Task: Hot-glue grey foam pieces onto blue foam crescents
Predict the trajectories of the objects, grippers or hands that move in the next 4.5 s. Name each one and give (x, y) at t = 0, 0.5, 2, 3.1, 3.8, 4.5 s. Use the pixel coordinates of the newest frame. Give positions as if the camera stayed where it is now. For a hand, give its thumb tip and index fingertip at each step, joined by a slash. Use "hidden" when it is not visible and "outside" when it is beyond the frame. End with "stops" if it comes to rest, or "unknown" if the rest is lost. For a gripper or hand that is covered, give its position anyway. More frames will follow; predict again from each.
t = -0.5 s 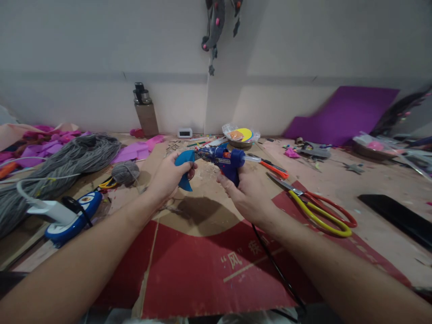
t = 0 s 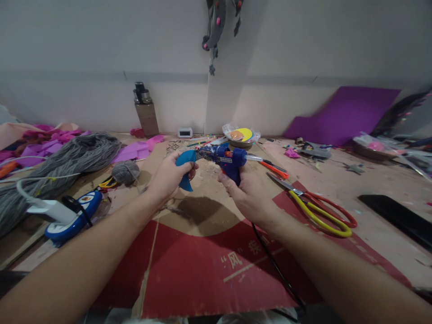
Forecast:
blue hot glue gun: (228, 159) (226, 160) (236, 156) (246, 173) stops
blue foam crescent with grey backing: (185, 164) (184, 163) (178, 158) (176, 151) (192, 164) (195, 166)
grey yarn strand: (177, 210) (177, 209) (178, 208) (179, 203) (196, 190) (204, 186)
left hand: (197, 164)/(189, 159) (196, 163)/(189, 158) (191, 157)/(184, 152) (186, 150)/(181, 147) (200, 171)/(199, 167) (203, 174)/(204, 172)
right hand: (220, 172)/(220, 165) (219, 174)/(219, 165) (227, 165)/(225, 168) (196, 166)/(199, 167) (207, 159)/(203, 164) (211, 153)/(210, 156)

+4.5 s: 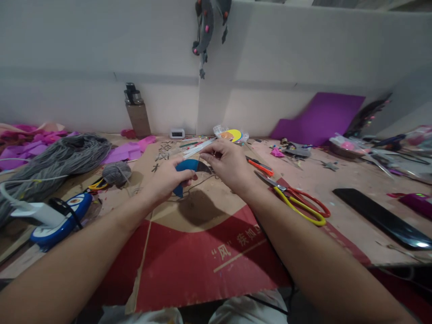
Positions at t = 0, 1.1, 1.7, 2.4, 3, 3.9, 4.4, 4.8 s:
blue foam crescent with grey backing: (186, 166) (184, 163) (183, 162) (186, 142) (187, 139) (156, 127) (116, 116) (139, 121)
grey yarn strand: (195, 184) (192, 194) (192, 189) (194, 184) (191, 183) (184, 166) (183, 202) (177, 199)
left hand: (195, 173)/(195, 171) (194, 170)/(195, 167) (191, 164)/(192, 154) (195, 167)/(196, 162) (193, 165)/(192, 164) (167, 151)/(162, 154) (136, 140)/(133, 142) (152, 145)/(147, 147)
right hand: (201, 154)/(200, 156) (200, 167)/(203, 167) (197, 159)/(204, 164) (200, 150)/(204, 156) (197, 154)/(201, 160) (193, 169)/(197, 178) (206, 196)/(200, 200) (230, 172)/(235, 179)

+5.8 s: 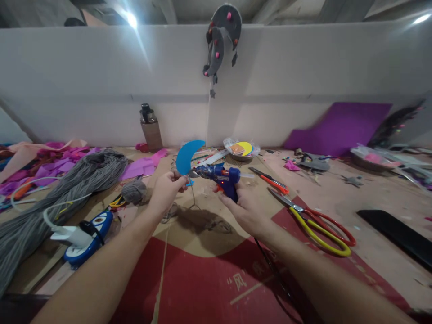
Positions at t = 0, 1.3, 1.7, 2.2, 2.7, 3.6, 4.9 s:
blue hot glue gun: (224, 177) (224, 180) (224, 180) (222, 181) (222, 182) (235, 173) (248, 182)
blue foam crescent with grey backing: (186, 157) (189, 157) (190, 157) (189, 157) (189, 157) (189, 157) (198, 168)
grey yarn strand: (195, 208) (195, 206) (196, 206) (195, 206) (195, 206) (194, 211) (202, 220)
left hand: (188, 178)/(185, 181) (191, 180)/(188, 182) (190, 180)/(188, 183) (190, 180)/(188, 183) (190, 181)/(188, 183) (194, 179)/(188, 182) (201, 181)/(200, 183)
right hand: (220, 192)/(217, 185) (220, 193)/(217, 186) (220, 194)/(217, 185) (219, 195)/(216, 183) (219, 197)/(215, 186) (227, 186)/(230, 181) (212, 184)/(217, 188)

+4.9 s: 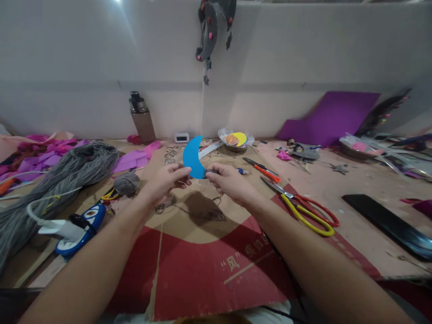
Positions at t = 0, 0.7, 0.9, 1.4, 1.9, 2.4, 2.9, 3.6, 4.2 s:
blue foam crescent with grey backing: (191, 158) (180, 164) (179, 164) (187, 167) (189, 167) (190, 166) (190, 176) stops
grey yarn strand: (196, 210) (205, 209) (205, 208) (217, 204) (220, 202) (222, 200) (223, 202) (216, 204) (218, 205)
left hand: (194, 171)/(193, 174) (193, 172)/(191, 174) (191, 172)/(189, 177) (198, 179)/(193, 183) (201, 179)/(197, 182) (200, 181)/(196, 183) (200, 183)/(202, 181) (203, 183)/(200, 184) (201, 186)/(197, 190)
right hand: (205, 174)/(210, 178) (211, 181)/(204, 169) (209, 177)/(203, 179) (204, 177)/(204, 180) (203, 175)/(205, 180) (203, 178)/(209, 185) (204, 177)/(210, 182) stops

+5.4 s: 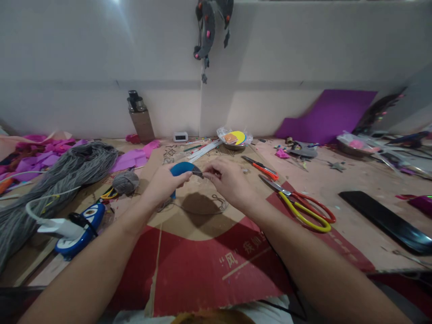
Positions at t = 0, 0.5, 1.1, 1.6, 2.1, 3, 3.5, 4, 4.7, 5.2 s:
blue hot glue gun: (240, 169) (240, 169) (240, 169) (240, 169) (240, 169) (240, 169) (240, 169) (240, 169) (240, 169) (229, 176)
blue foam crescent with grey backing: (180, 169) (188, 174) (187, 175) (184, 173) (182, 172) (183, 174) (184, 172) (135, 148) (126, 150) (154, 154)
grey yarn strand: (215, 202) (217, 202) (217, 199) (216, 198) (216, 201) (216, 198) (216, 198) (209, 207) (187, 222) (183, 212)
left hand: (192, 173)/(185, 177) (197, 181)/(191, 182) (200, 182)/(193, 184) (198, 178)/(193, 180) (196, 175)/(191, 178) (196, 177)/(193, 180) (196, 176)/(191, 180) (146, 149)/(143, 153) (140, 148)/(134, 152) (167, 157)/(162, 161)
right hand: (204, 174)/(204, 173) (206, 168)/(209, 175) (203, 171)/(208, 176) (203, 170)/(210, 175) (202, 171)/(208, 176) (203, 171)/(210, 177) (201, 172)/(202, 171) (212, 166)/(211, 173) (221, 243)/(217, 251) (228, 181)/(231, 180)

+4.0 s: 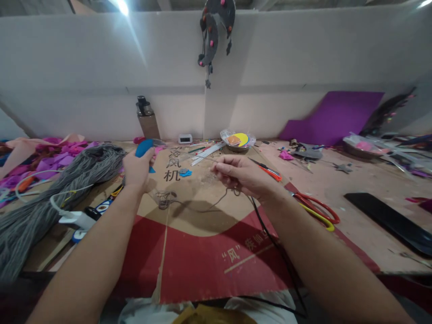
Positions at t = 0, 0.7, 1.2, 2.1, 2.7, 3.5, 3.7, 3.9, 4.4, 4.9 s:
blue hot glue gun: (238, 169) (238, 169) (232, 174) (225, 165) (221, 170) (223, 169) (224, 168) (224, 168) (223, 168) (232, 162)
blue foam crescent with grey backing: (144, 148) (136, 150) (162, 154) (177, 166) (181, 168) stops
grey yarn strand: (213, 203) (191, 219) (188, 209) (200, 210) (207, 210) (208, 211) (208, 211) (208, 211) (208, 211) (201, 213)
left hand: (154, 149)/(151, 153) (148, 149)/(143, 152) (173, 156)/(169, 161) (188, 167)/(183, 171) (191, 170)/(188, 174) stops
right hand: (216, 165)/(215, 171) (223, 232)/(219, 240) (231, 181)/(234, 180) (220, 179)/(218, 175) (217, 184)/(216, 177) (219, 183)/(218, 172) (219, 182)/(219, 167) (219, 182)/(219, 170) (219, 183)/(218, 169) (227, 173)/(228, 171)

